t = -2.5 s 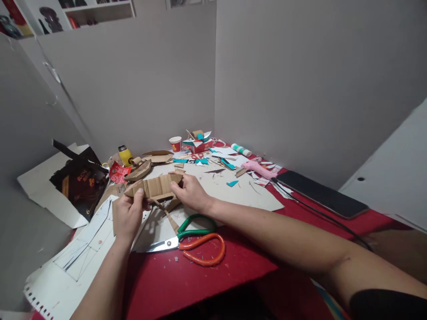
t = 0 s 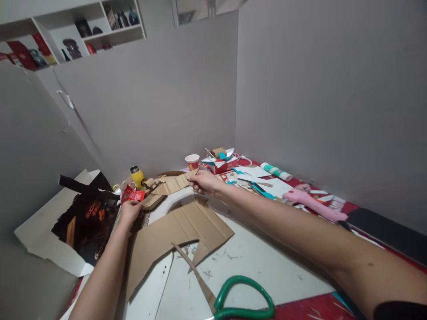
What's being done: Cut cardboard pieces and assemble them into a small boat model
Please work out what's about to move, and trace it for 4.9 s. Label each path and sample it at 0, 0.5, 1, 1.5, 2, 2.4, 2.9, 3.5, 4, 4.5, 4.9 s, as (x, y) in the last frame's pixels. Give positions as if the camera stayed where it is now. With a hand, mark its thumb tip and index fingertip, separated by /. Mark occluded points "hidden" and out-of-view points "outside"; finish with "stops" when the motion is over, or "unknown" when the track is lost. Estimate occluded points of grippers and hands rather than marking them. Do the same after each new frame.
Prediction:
leaf-shaped cardboard piece: (173, 185) (189, 207) (211, 240) (222, 252) (221, 256) (219, 262) (220, 262) (219, 253) (213, 261) stops
cardboard boat hull: (153, 202) (199, 227) (215, 258) (223, 273) (223, 267) (222, 272) (222, 272) (220, 264) (212, 277) (212, 274) (212, 271)
left hand: (146, 202)/(143, 201) (178, 228)/(178, 223) (191, 248)/(188, 250) (203, 295)/(210, 259) (191, 293)/(216, 275) (188, 290)/(219, 273) (194, 293)/(221, 274) (201, 275)/(208, 253) (201, 251)/(201, 241) (211, 250)/(219, 246) (211, 249)/(217, 242)
right hand: (184, 177)/(184, 178) (205, 195)/(211, 205) (234, 231)/(241, 236) (243, 249)/(254, 257) (240, 236)/(231, 222) (237, 258)/(233, 258) (229, 245)/(224, 240) (234, 243)/(244, 246) (229, 243)/(230, 243) (222, 235)/(220, 224) (222, 230)/(223, 227)

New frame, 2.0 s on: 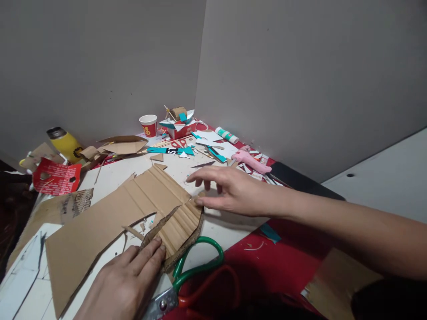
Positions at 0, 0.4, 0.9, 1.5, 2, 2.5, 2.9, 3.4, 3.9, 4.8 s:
leaf-shaped cardboard piece: (177, 228) (175, 234) (176, 234) (175, 226) (168, 239) (166, 239) (166, 238) (165, 241) (166, 244) (138, 227)
cardboard boat hull: (179, 238) (177, 241) (178, 241) (176, 235) (167, 253) (168, 249) (167, 247) (165, 249) (167, 251) (132, 222)
left hand: (145, 278)/(172, 249) (141, 275)/(175, 244) (148, 273)/(177, 244) (155, 259)/(164, 230) (154, 232)/(155, 217) (167, 227)/(175, 218) (167, 225)/(173, 214) (162, 222)/(170, 216) (163, 222)/(173, 218) (91, 211)/(116, 181)
right hand: (197, 204)/(189, 190) (194, 225)/(189, 226) (186, 215)/(181, 211) (191, 211)/(199, 211) (187, 214)/(187, 213) (179, 208)/(177, 195) (180, 202)/(180, 198) (175, 203)/(179, 202) (171, 212)/(166, 193) (178, 286)/(160, 242)

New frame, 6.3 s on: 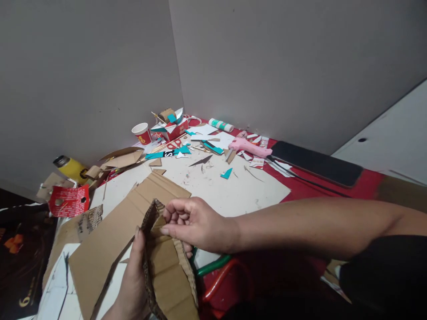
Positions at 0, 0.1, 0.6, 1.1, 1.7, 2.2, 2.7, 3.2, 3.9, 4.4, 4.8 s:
leaf-shaped cardboard piece: (169, 271) (169, 271) (168, 270) (165, 269) (167, 270) (170, 268) (156, 231) (161, 226) (162, 204) (159, 206) (160, 210)
cardboard boat hull: (169, 267) (169, 267) (169, 270) (166, 269) (168, 270) (171, 261) (154, 220) (160, 218) (162, 204) (158, 208) (159, 211)
left hand: (144, 225)/(164, 217) (146, 225)/(166, 215) (148, 223)/(185, 243) (148, 222)/(182, 230) (149, 227)/(185, 241) (158, 230)/(175, 224) (159, 224)/(159, 211) (162, 229)/(164, 214) (146, 228)/(142, 211) (159, 240)/(161, 231) (167, 244)/(171, 240)
right hand: (161, 234)/(166, 225) (162, 233)/(169, 227) (167, 218)/(175, 220) (162, 217)/(170, 219) (163, 219)/(162, 203) (168, 205)/(175, 215) (160, 223)/(157, 208) (165, 225)/(157, 213) (168, 222)/(165, 209) (168, 204)/(167, 203) (181, 233)/(178, 237)

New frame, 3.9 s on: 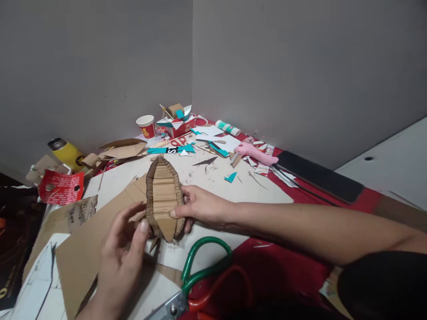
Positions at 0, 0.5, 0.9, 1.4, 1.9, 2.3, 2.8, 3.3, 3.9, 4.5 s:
leaf-shaped cardboard piece: (164, 200) (161, 202) (162, 206) (168, 210) (168, 210) (169, 201) (179, 199) (174, 256) (179, 279) (176, 275)
cardboard boat hull: (164, 200) (160, 204) (161, 207) (167, 210) (167, 211) (168, 200) (180, 200) (176, 253) (183, 276) (181, 272)
left hand: (146, 224)/(143, 205) (158, 238)/(163, 229) (166, 243)/(171, 239) (173, 251)/(177, 248) (173, 253)/(177, 244) (163, 248)/(170, 237) (160, 226)/(156, 208) (150, 228)/(149, 210) (159, 238)/(165, 232) (161, 236)/(161, 221)
right hand: (170, 220)/(166, 206) (171, 200)/(169, 200) (185, 233)/(181, 237) (189, 244)/(186, 247) (191, 244)/(194, 243) (176, 210)/(170, 194) (159, 225)/(164, 231) (167, 209)/(160, 198) (170, 235)/(170, 230) (168, 231)/(168, 222)

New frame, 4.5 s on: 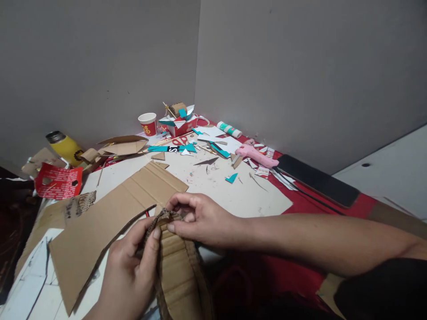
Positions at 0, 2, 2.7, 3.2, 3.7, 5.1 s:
scissors with green and orange handles: (189, 297) (189, 297) (185, 301) (208, 267) (228, 216) (196, 232)
leaf-shaped cardboard piece: (177, 273) (139, 180) (74, 232) (76, 231) (61, 233) (42, 261)
cardboard boat hull: (180, 270) (137, 242) (146, 247) stops
left hand: (162, 234)/(162, 218) (133, 216)/(126, 207) (133, 207)/(137, 215) (130, 210)/(133, 214) (128, 217)/(134, 222) (121, 217)/(134, 229)
right hand: (170, 228)/(169, 219) (186, 165)/(198, 168) (227, 277)/(216, 262) (243, 251)/(234, 256) (232, 257)/(210, 219) (209, 254)/(204, 240)

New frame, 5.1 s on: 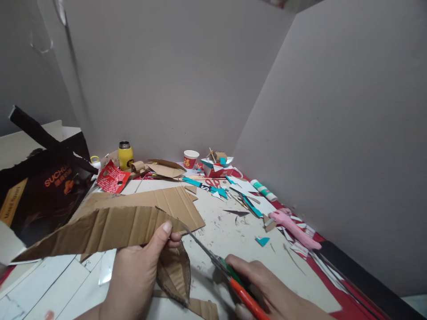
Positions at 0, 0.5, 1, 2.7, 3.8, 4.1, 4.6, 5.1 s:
scissors with green and orange handles: (228, 274) (230, 277) (232, 281) (227, 272) (223, 271) (249, 244) (267, 231) (222, 220)
leaf-shaped cardboard piece: (110, 228) (112, 233) (115, 229) (133, 222) (150, 228) (152, 222) (227, 271) (202, 280)
left hand: (170, 223)/(176, 240) (176, 228)/(180, 242) (176, 227)/(181, 242) (179, 228)/(169, 235) (198, 242)/(184, 244) (194, 233)/(188, 238) unknown
right hand: (236, 306)/(230, 290) (234, 303)/(234, 303) (234, 301)/(236, 309) (241, 295)/(244, 290) (234, 290)/(240, 284) (247, 271)/(256, 270) (260, 275)/(256, 251) (223, 261)/(228, 241)

